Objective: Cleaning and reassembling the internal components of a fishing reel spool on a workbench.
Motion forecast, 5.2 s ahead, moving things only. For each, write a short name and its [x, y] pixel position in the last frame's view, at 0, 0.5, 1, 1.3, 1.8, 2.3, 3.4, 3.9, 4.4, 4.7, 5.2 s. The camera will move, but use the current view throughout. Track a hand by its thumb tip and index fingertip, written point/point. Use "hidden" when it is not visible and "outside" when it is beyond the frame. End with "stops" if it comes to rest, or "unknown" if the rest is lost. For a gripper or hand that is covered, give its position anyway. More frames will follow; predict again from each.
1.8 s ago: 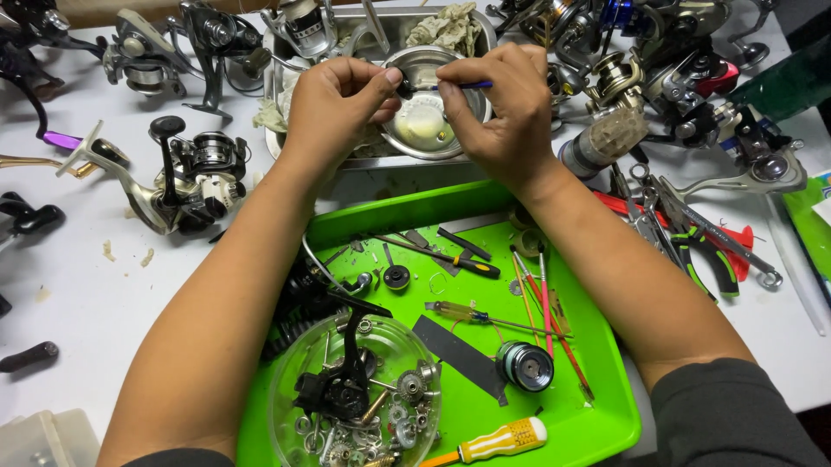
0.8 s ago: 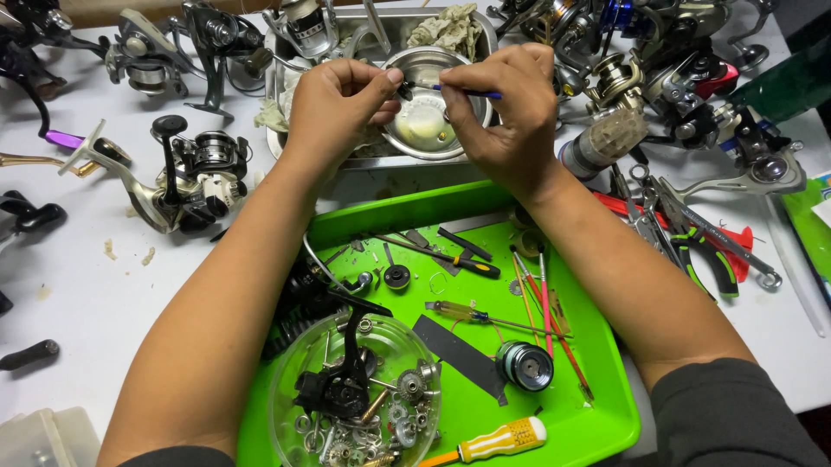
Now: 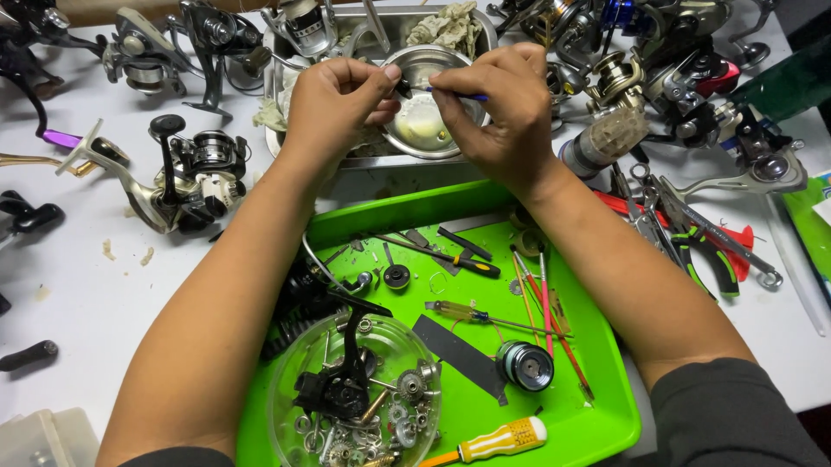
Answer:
small round black reel cap: [403, 88] [402, 88] [402, 88] [402, 87] [402, 88] [408, 79] [415, 78] [413, 76] [409, 73] [406, 68] [404, 77]
small blue-handled brush: [449, 93] [449, 94] [451, 91] [451, 90] [459, 80] [462, 72] [470, 71] [462, 76] [448, 91] [442, 105] [458, 76]
left hand: [398, 67]/[393, 83] [396, 68]/[395, 86] [394, 69]/[393, 89] [396, 68]/[394, 89] [395, 72]/[395, 84] [397, 83]/[399, 76] [401, 89]/[400, 79] [401, 89]/[396, 80] [395, 84]/[390, 77] stops
right hand: [435, 86]/[435, 83] [435, 85]/[433, 82] [441, 83]/[442, 80] [439, 82]/[437, 81] [445, 75]/[449, 70] [454, 69]/[455, 60] [460, 68]/[458, 63] [446, 74]/[449, 68] [442, 84]/[441, 80] [435, 100]/[435, 96] [444, 77]/[448, 67]

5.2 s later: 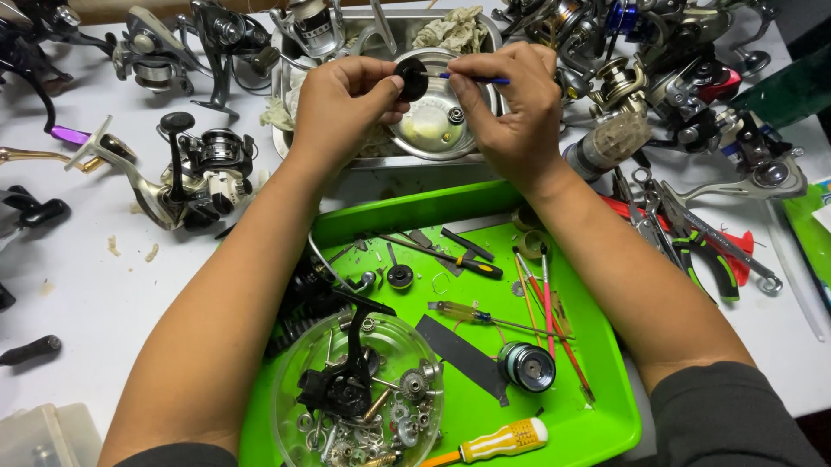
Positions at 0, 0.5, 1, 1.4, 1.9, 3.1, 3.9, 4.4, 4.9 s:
small round black reel cap: [410, 79] [403, 72] [400, 73] [401, 74] [401, 73] [396, 63] [411, 80] stops
small blue-handled brush: [465, 78] [456, 95] [453, 99] [456, 88] [445, 104] [447, 111] [454, 89] [454, 88] [447, 95]
left hand: [400, 81]/[404, 74] [392, 72]/[393, 71] [393, 72]/[392, 74] [393, 70]/[392, 73] [390, 68]/[391, 70] [383, 70]/[378, 62] [394, 81]/[402, 69] [397, 86]/[402, 75] [400, 84]/[402, 76]
right hand: [451, 79]/[456, 69] [443, 93]/[444, 86] [442, 94]/[440, 91] [449, 85]/[445, 83] [431, 103]/[427, 99] [438, 110]/[437, 109] [440, 89]/[442, 82] [441, 90]/[441, 81] [431, 98]/[431, 92]

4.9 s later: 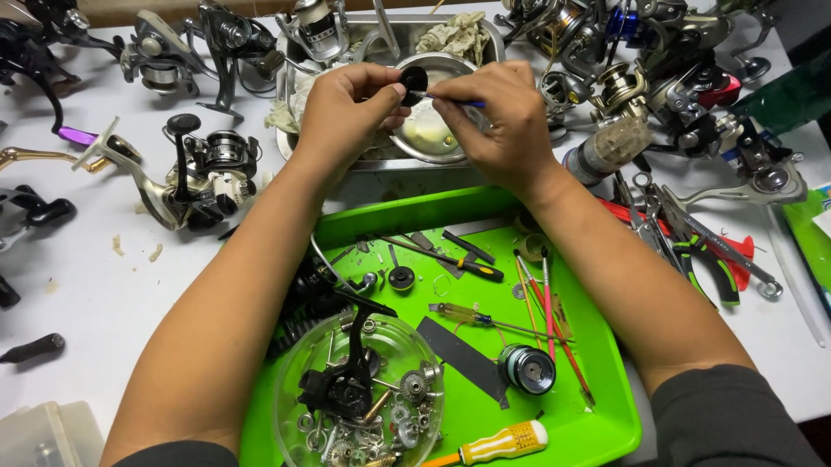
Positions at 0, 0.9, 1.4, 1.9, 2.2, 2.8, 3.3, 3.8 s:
small blue-handled brush: [449, 100] [466, 84] [467, 90] [477, 81] [455, 96] [458, 84] stops
right hand: [433, 102]/[433, 96] [456, 82]/[454, 80] [451, 91]/[449, 87] [466, 79]/[465, 74] [442, 96]/[443, 89] [445, 90]/[446, 76] [442, 90]/[441, 80] [440, 93]/[451, 84]

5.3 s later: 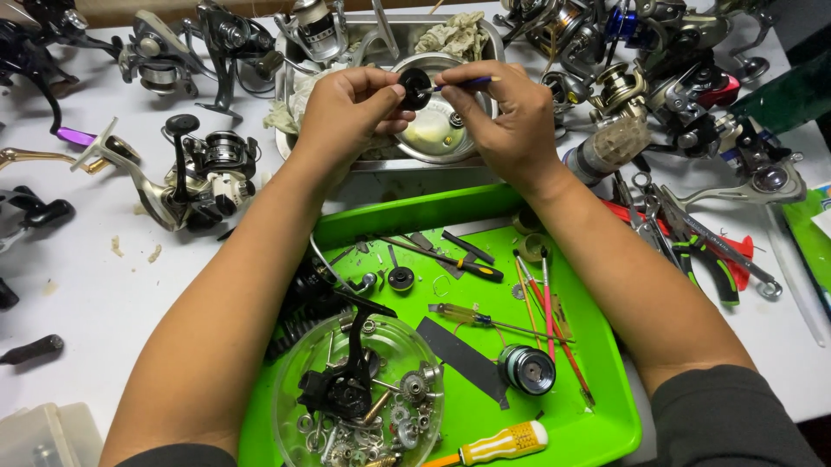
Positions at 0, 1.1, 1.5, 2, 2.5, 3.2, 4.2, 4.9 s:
small blue-handled brush: [457, 86] [452, 104] [451, 107] [453, 101] [451, 109] [454, 93] [456, 93] [472, 83]
left hand: [400, 90]/[402, 85] [402, 94]/[411, 82] [403, 99]/[413, 89] [409, 99]/[418, 59] [406, 94]/[412, 85] [403, 87]/[403, 82] [408, 101]/[414, 93] [396, 86]/[398, 75]
right hand: [442, 88]/[441, 79] [444, 100]/[445, 95] [442, 104]/[443, 99] [442, 100]/[443, 94] [439, 108]/[441, 107] [439, 96]/[443, 92] [438, 99]/[441, 93] [454, 82]/[458, 77]

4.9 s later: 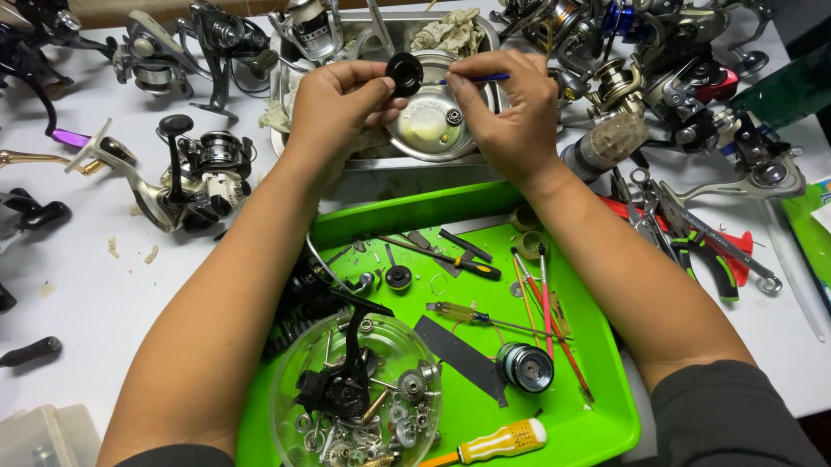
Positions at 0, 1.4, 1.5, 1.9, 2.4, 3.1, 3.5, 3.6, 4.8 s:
small round black reel cap: [404, 74] [405, 77] [405, 78] [386, 69] [291, 43] [266, 20] [255, 10] [297, 13] [398, 124]
small blue-handled brush: [467, 79] [446, 105] [444, 108] [422, 137] [440, 165] [440, 165] [440, 165] [440, 165] hidden
crumpled white tissue: hidden hidden hidden hidden [287, 124] [299, 84] [340, 1] [340, 18] [394, 157]
left hand: [392, 84]/[394, 73] [389, 85]/[390, 80] [390, 87]/[389, 80] [369, 74]/[372, 62] [282, 26]/[283, 18] [252, 6]/outside outside outside/[286, 0] [408, 146]/[407, 98]
right hand: [450, 79]/[454, 73] [440, 107]/[436, 96] [436, 111]/[432, 99] [410, 147]/[410, 128] [354, 114]/[355, 105] [312, 45]/[316, 45] outside outside/[387, 0] [417, 148]/[405, 130]

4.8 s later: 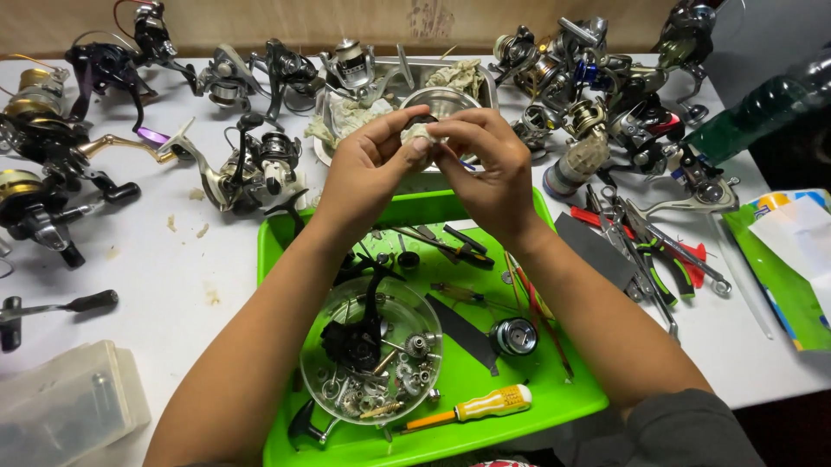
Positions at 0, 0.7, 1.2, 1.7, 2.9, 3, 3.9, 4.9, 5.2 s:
small round black reel cap: [422, 126] [419, 137] [434, 143] [423, 135] [429, 137] [429, 139] [433, 141] [445, 131] [429, 133]
crumpled white tissue: [422, 140] [454, 138] [440, 152] [447, 148] [451, 164] [450, 166] [456, 165] [464, 162] [460, 148]
left hand: [430, 141]/[430, 108] [410, 139]/[417, 110] [425, 145]/[422, 138] [415, 139]/[415, 125] [423, 139]/[426, 124] [424, 140]/[430, 126] [425, 145]/[427, 132] [436, 148]/[431, 128] [430, 151]/[414, 102]
right hand: [436, 144]/[429, 125] [470, 137]/[476, 117] [444, 146]/[444, 135] [464, 125]/[458, 111] [445, 137]/[438, 110] [443, 146]/[431, 135] [450, 147]/[441, 134] [450, 156]/[472, 113] [440, 146]/[449, 136]

